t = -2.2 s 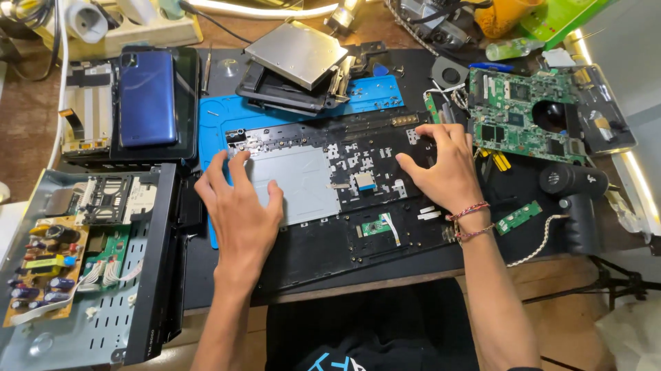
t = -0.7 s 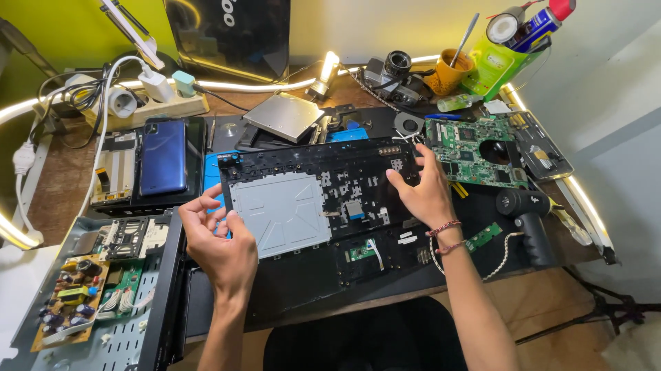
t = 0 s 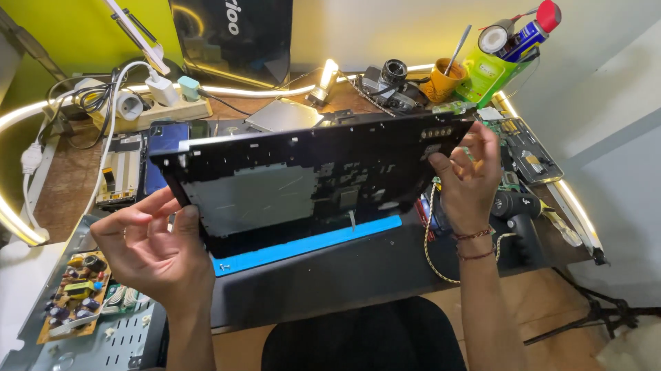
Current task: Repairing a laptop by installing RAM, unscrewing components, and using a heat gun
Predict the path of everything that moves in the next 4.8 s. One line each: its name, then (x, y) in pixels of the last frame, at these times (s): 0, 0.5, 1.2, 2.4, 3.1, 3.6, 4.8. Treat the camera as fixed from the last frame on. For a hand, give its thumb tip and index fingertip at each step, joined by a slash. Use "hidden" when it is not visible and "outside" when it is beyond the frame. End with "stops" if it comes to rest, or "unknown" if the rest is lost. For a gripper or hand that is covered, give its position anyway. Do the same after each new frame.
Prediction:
black laptop top case with keyboard: (315, 185) (320, 189) (326, 211) (319, 217) (318, 216) (316, 214) (316, 222)
left hand: (187, 206)/(145, 220) (193, 248)/(186, 216) (209, 266)/(233, 233) (266, 255)/(220, 212) (265, 252)/(229, 211) (266, 249)/(237, 207) (271, 260)/(239, 224)
right hand: (432, 154)/(468, 128) (427, 177)/(448, 174) (426, 215)/(448, 221) (412, 227)/(423, 236) (411, 226)/(424, 234) (413, 223)/(427, 232) (420, 229)/(402, 225)

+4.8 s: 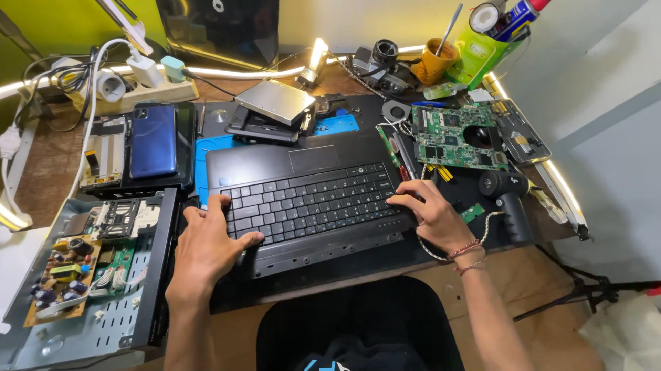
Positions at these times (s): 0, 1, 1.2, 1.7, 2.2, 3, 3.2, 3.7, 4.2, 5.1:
black handheld heat gun with braided lanyard: (507, 195) (522, 192) (523, 192) (524, 179) (411, 172) (356, 156) (370, 153) (396, 157) (354, 160) (408, 165)
left hand: (262, 239)/(227, 203) (338, 242)/(338, 217) (336, 240)/(337, 217) (337, 235)/(335, 213) (260, 213)/(258, 191) (248, 211)/(238, 191) (249, 211)/(239, 191) (251, 212)/(240, 192) (251, 213)/(240, 193) (274, 215)/(266, 194)
right hand: (410, 206)/(392, 203) (505, 204)/(531, 193) (500, 204)/(529, 194) (505, 196)/(539, 179) (430, 184)/(414, 148) (374, 161)/(367, 150) (389, 158)/(384, 150) (414, 163)/(410, 157) (372, 167)/(366, 158) (425, 172)/(418, 165)

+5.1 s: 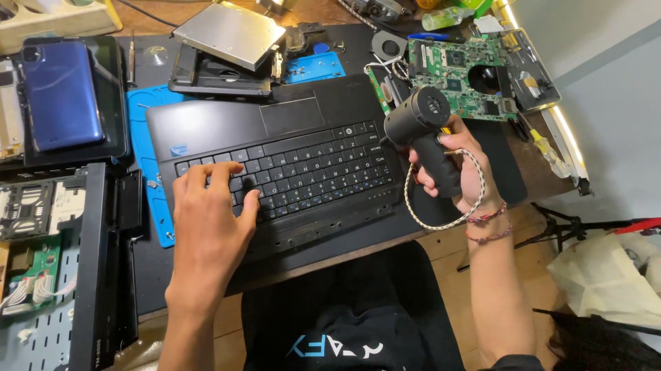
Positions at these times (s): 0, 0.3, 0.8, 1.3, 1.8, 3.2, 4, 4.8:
black handheld heat gun with braided lanyard: (421, 128) (425, 143) (360, 158) (373, 141) (308, 157) (191, 163) (244, 153) (220, 144)
left hand: (252, 196)/(239, 171) (253, 196)/(241, 170) (249, 196)/(236, 170) (246, 197)/(234, 171) (177, 198)/(184, 177) (155, 192)/(161, 173) (175, 192)/(175, 174) (163, 191)/(169, 171)
right hand: (440, 136)/(430, 125) (443, 150)/(433, 140) (383, 163)/(368, 149) (393, 147)/(381, 135) (328, 161)/(315, 146) (215, 161)/(190, 143) (264, 151)/(247, 136) (239, 140)/(225, 128)

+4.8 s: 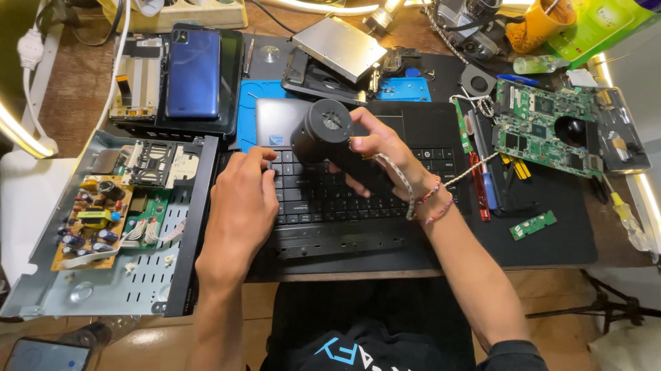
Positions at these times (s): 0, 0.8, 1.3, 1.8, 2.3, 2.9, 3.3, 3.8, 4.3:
black handheld heat gun with braided lanyard: (333, 142) (314, 198) (308, 202) (408, 205) (474, 209) (332, 208) (430, 193) (381, 184) (389, 176)
left hand: (266, 172)/(274, 156) (246, 174)/(265, 157) (243, 174)/(266, 157) (272, 178)/(291, 160) (281, 179)/(300, 165) (262, 173)/(282, 156) (275, 174)/(293, 157) (279, 175)/(298, 160) (273, 172)/(291, 158)
right hand: (353, 142)/(338, 129) (340, 194)/(318, 188) (335, 198)/(314, 191) (433, 204)/(405, 194) (504, 212)/(473, 200) (358, 207)/(336, 191) (457, 194)/(432, 183) (408, 186)/(387, 174) (413, 178)/(392, 166)

